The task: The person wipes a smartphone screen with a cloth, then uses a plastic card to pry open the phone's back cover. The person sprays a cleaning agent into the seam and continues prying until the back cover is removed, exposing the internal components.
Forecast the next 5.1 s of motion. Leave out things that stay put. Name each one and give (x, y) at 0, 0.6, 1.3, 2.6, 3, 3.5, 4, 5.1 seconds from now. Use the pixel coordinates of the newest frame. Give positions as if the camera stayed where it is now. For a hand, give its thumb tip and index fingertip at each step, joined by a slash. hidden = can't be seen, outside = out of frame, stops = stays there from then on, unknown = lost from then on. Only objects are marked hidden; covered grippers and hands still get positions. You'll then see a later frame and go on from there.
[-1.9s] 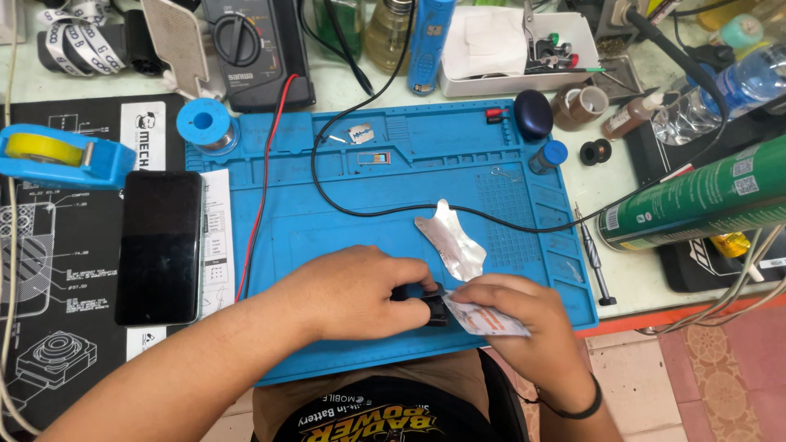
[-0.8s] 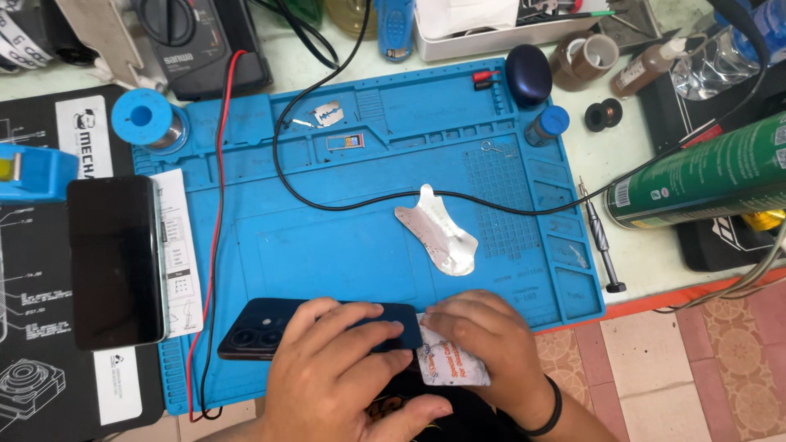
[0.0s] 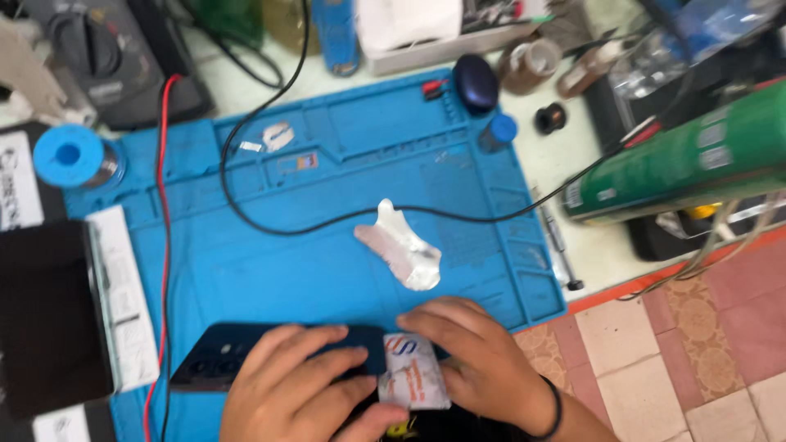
green aerosol spray can: (688, 157) (706, 156) (529, 344) (577, 337) (759, 206) (687, 121) (559, 179) (559, 179)
left hand: (404, 412)/(365, 383) (404, 421)/(365, 381) (410, 430)/(364, 388) (406, 424)/(366, 382) (405, 410)/(366, 375) (393, 405)/(361, 373) (408, 416)/(367, 377) (367, 402)/(349, 389)
right hand: (428, 359)/(412, 320) (726, 141)/outside (519, 401)/(506, 320) (559, 363)/(579, 295) (781, 210)/outside (690, 119)/outside (532, 407)/(565, 311) (401, 374)/(405, 349)

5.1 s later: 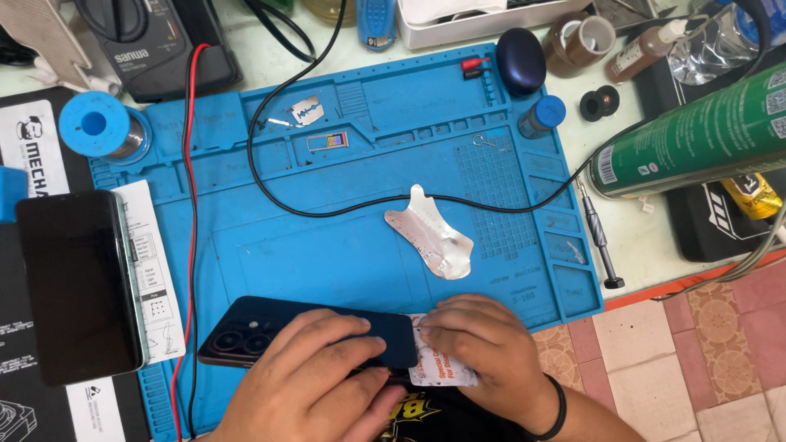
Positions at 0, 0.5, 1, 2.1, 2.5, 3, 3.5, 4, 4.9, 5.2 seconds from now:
dark blue smartphone: (307, 335) (376, 368) (256, 376) (266, 416) (269, 416) stops
white printed plastic card: (440, 356) (520, 391) (333, 437) (377, 434) (366, 437) (375, 432) (396, 432) (383, 441) (375, 438) (373, 434)
left hand: (392, 389)/(375, 376) (369, 411)/(335, 382) (266, 406)/(223, 364) outside/(284, 371) outside/(290, 377) (287, 427)/(290, 369) (275, 388)/(279, 374) (281, 399)/(281, 372) (289, 397)/(288, 364) (288, 394)/(284, 363)
right hand: (423, 362)/(429, 337) (477, 397)/(471, 354) (338, 420)/(331, 386) (376, 430)/(370, 400) (364, 420)/(357, 389) (374, 427)/(362, 384) (388, 438)/(381, 399) (374, 437)/(369, 409) (361, 424)/(356, 380) (360, 416)/(353, 377)

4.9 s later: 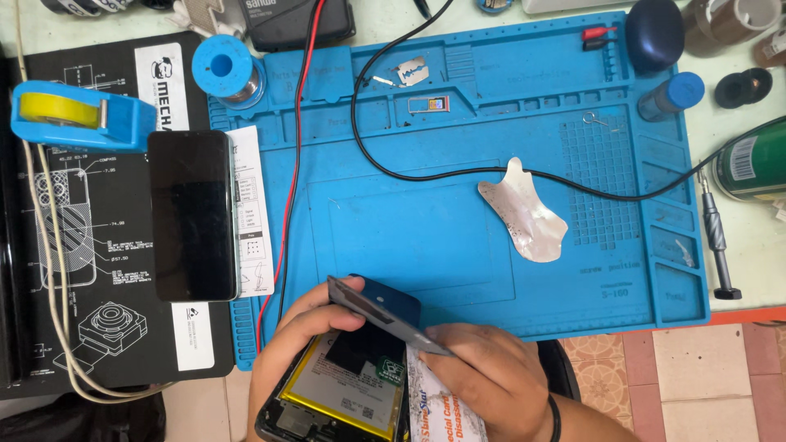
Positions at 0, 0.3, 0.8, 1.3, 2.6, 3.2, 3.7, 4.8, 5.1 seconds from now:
white printed plastic card: (442, 408) (439, 404) (453, 409) (451, 413) (476, 395) (447, 396) (481, 336) (542, 326) (527, 358)
left hand: (359, 353)/(359, 322) (358, 350)/(356, 321) (356, 350)/(355, 325) (360, 349)/(356, 328) (367, 354)/(361, 306) (370, 395)/(361, 305) (352, 423)/(357, 293) (347, 417)/(356, 298) (353, 412)/(358, 302)
right hand: (428, 392)/(428, 349) (426, 385)/(424, 346) (431, 382)/(439, 348) (434, 370)/(439, 349) (436, 368)/(446, 344) (428, 374)/(432, 339) (439, 339)/(441, 329) (529, 332)/(519, 296) (530, 363)/(517, 323)

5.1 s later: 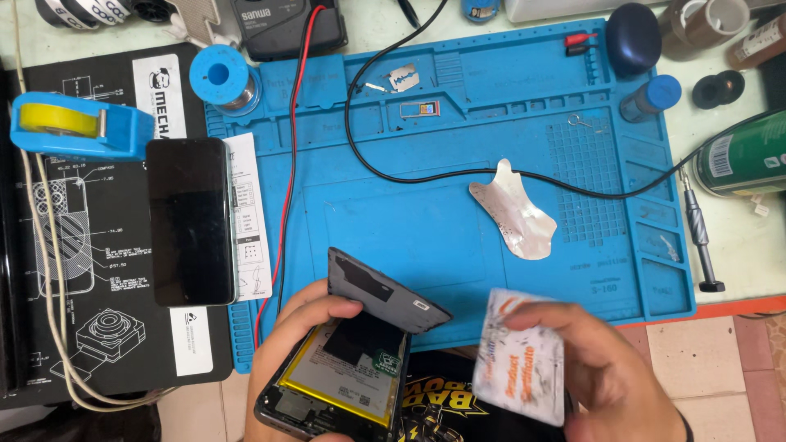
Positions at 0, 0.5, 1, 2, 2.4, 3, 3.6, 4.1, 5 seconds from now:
dark blue smartphone: (341, 366) (347, 365) (366, 358) (394, 335) (390, 308) (406, 322) (418, 341) (424, 345) (399, 320)
white printed plastic card: (522, 356) (465, 397) (434, 390) (463, 350) (459, 328) (473, 332) (483, 327) (488, 323) (464, 327)
green aerosol spray can: (744, 156) (744, 156) (744, 156) (744, 156) (744, 156) outside (605, 331) (584, 330) outside
left hand: (351, 411)/(355, 305) (351, 362)/(350, 324) (333, 307)/(354, 293) (406, 394)/(415, 377) (413, 346)/(411, 334) (425, 374)/(431, 362) (437, 396)/(443, 356) (446, 398)/(446, 355) (415, 370)/(421, 356)
right hand: (525, 361)/(511, 322) (452, 395)/(452, 358) (431, 373)/(434, 337) (491, 310)/(479, 274) outside outside (564, 353)/(579, 294) (561, 354)/(562, 292) outside

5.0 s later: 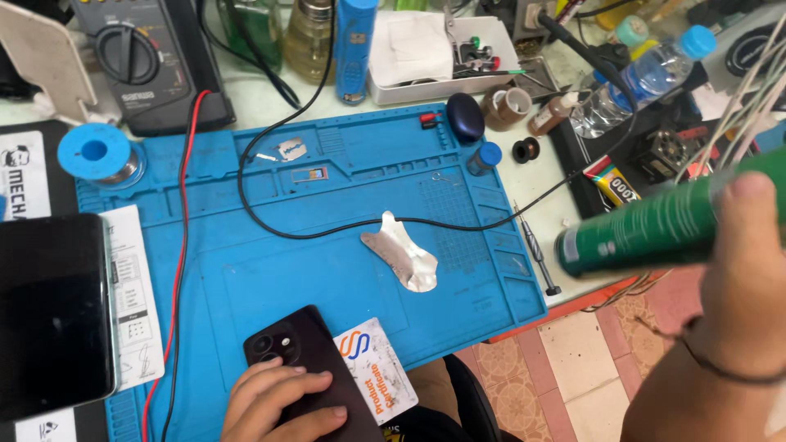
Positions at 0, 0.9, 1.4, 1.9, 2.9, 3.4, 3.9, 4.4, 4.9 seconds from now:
dark blue smartphone: (309, 378) (280, 399) (238, 386) (227, 392) (223, 392) (191, 383) (191, 401) (191, 373) (202, 367)
white printed plastic card: (375, 371) (357, 387) (334, 390) (320, 396) (326, 383) (331, 390) (350, 416) (335, 398) (361, 375)
green aerosol spray can: (682, 223) (557, 213) stops
left hand: (331, 428)/(336, 410) outside/(298, 420) (319, 417)/(244, 415) (291, 416)/(248, 394) (289, 419)/(253, 377) (202, 433)/(129, 368) (181, 408)/(6, 380) (242, 383)/(100, 353) (276, 361)/(231, 322)
right hand: (726, 190)/(721, 188) (418, 374)/(405, 336) (324, 396)/(322, 363) (323, 391)/(321, 364) (329, 379)/(318, 356) (322, 391)/(324, 353) (347, 408)/(345, 372) (335, 396)/(336, 369) (348, 381)/(346, 362)

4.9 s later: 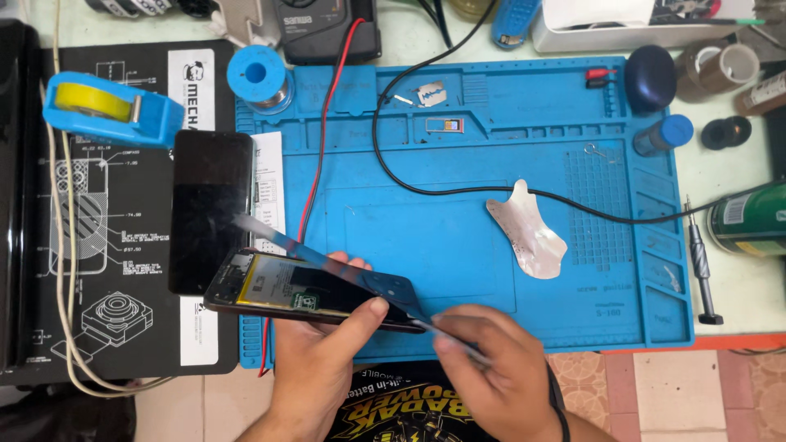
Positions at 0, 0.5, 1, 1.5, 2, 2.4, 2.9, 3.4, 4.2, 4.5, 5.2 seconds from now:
dark blue smartphone: (314, 292) (317, 293) (317, 292) (316, 299) (314, 301) (312, 305) (309, 305) (312, 304) (315, 308) stops
white printed plastic card: (454, 343) (463, 390) (457, 374) (444, 376) (442, 364) (439, 355) (437, 336) (454, 326) (461, 326) (463, 325) (466, 309)
left hand: (377, 306)/(342, 258) (383, 307)/(346, 262) (382, 310)/(347, 266) (383, 315)/(353, 270) (382, 318)/(351, 269) (379, 314)/(351, 268) (378, 301)/(349, 266) (374, 301)/(352, 266) (370, 323)/(351, 271) (370, 325)/(330, 262) (373, 332)/(365, 304)
right hand: (441, 344)/(442, 326) (446, 380)/(446, 334) (439, 359)/(441, 316) (433, 353)/(433, 317) (430, 342)/(425, 308) (429, 337)/(425, 302) (426, 329)/(423, 293) (434, 318)/(430, 292) (432, 314)/(432, 295) (433, 312)/(436, 295) (438, 299)/(444, 293)

